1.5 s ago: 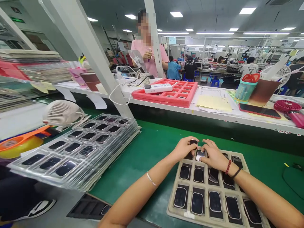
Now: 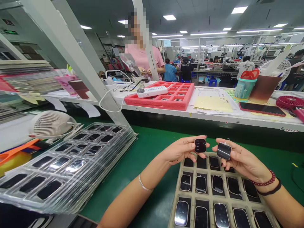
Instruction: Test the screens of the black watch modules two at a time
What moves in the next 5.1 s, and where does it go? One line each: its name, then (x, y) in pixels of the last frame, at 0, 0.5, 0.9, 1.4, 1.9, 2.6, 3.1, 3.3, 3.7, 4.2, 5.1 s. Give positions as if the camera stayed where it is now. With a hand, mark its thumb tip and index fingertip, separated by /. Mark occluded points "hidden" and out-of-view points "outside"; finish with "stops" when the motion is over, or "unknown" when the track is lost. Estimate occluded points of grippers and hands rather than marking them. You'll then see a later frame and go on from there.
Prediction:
black smartwatch module: (200, 146) (199, 145) (200, 147) (197, 143) (198, 147) (198, 149) (196, 148) (197, 149) (198, 149) (198, 149) (197, 151)
black smartwatch module: (224, 151) (222, 149) (224, 152) (229, 153) (228, 154) (224, 158) (222, 155) (221, 154) (220, 151) (222, 152) (221, 155)
left hand: (198, 145)/(206, 138) (199, 147)/(206, 137) (199, 146)/(206, 137) (195, 144)/(203, 134) (196, 146)/(204, 137) (199, 149)/(208, 140) (200, 148)/(207, 139) (201, 148)/(208, 140) (202, 148)/(207, 141) (207, 156)/(206, 144) (206, 155)/(206, 150)
right hand: (229, 152)/(218, 140) (227, 151)/(217, 139) (226, 161)/(219, 136) (229, 160)/(222, 138) (228, 161)/(221, 139) (228, 167)/(220, 144) (229, 164)/(221, 142) (228, 163)/(221, 140) (225, 154)/(217, 140) (221, 156)/(216, 148) (223, 156)/(216, 152)

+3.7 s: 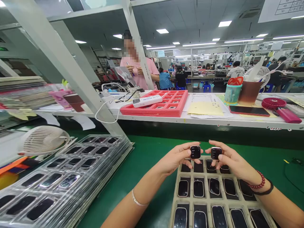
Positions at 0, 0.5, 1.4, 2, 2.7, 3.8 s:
left hand: (195, 151)/(200, 144) (201, 158)/(200, 147) (199, 157)/(200, 152) (200, 156)/(201, 154) (199, 163)/(201, 155) (201, 165)/(203, 150)
right hand: (217, 155)/(210, 142) (214, 157)/(209, 150) (215, 156)/(209, 154) (215, 156)/(212, 153) (214, 161)/(208, 151) (213, 164)/(208, 149)

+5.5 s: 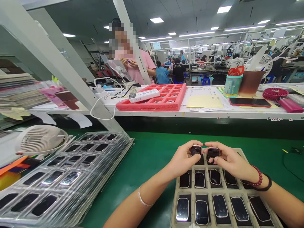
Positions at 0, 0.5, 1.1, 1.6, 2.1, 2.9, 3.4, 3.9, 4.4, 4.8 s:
black smartwatch module: (196, 151) (197, 150) (196, 150) (197, 149) (196, 150) (197, 151) (195, 152) (201, 156) (198, 153) (198, 153)
left hand: (202, 155)/(203, 147) (202, 155)/(202, 145) (200, 158)/(203, 145) (195, 159)/(203, 146) (200, 156)/(203, 146) (201, 158)/(203, 147) (203, 156)/(204, 150) (201, 155)/(209, 149) (199, 153)/(206, 148) (202, 155)/(205, 151)

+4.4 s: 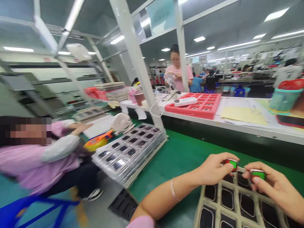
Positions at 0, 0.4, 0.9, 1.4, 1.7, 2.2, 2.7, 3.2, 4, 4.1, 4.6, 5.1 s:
black smartwatch module: (231, 165) (231, 165) (233, 163) (230, 162) (230, 162) (232, 162) (233, 163) (230, 162) (225, 146) (224, 146) (234, 160) (234, 163)
black smartwatch module: (256, 174) (257, 174) (259, 173) (258, 174) (256, 172) (256, 171) (256, 173) (253, 173) (264, 157) (263, 158) (258, 168) (257, 170)
left hand: (233, 165)/(240, 162) (235, 168)/(240, 165) (235, 164)/(240, 158) (233, 170)/(238, 159) (233, 171)/(238, 156) (233, 170)/(238, 151) (238, 171)/(239, 153) (235, 171)/(238, 160) (223, 142)/(234, 149) (219, 141)/(235, 151) (242, 172)/(239, 155) (241, 171)/(241, 158)

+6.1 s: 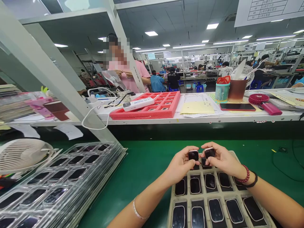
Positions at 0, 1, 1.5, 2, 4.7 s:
black smartwatch module: (210, 153) (210, 153) (210, 154) (210, 155) (253, 206)
right hand: (208, 160)/(202, 149) (208, 161)/(202, 150) (207, 162)/(203, 151) (208, 157)/(202, 151) (274, 226)/(230, 192)

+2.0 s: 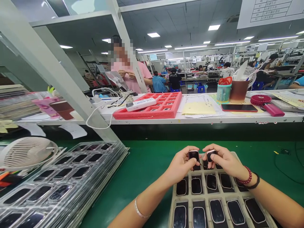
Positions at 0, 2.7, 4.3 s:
black smartwatch module: (194, 156) (197, 153) (179, 165)
black smartwatch module: (212, 156) (255, 205) (206, 153)
left hand: (199, 159)/(199, 151) (201, 158)/(199, 146) (184, 174)/(191, 149)
right hand: (209, 158)/(204, 152) (276, 225)/(232, 192) (207, 159)/(200, 149)

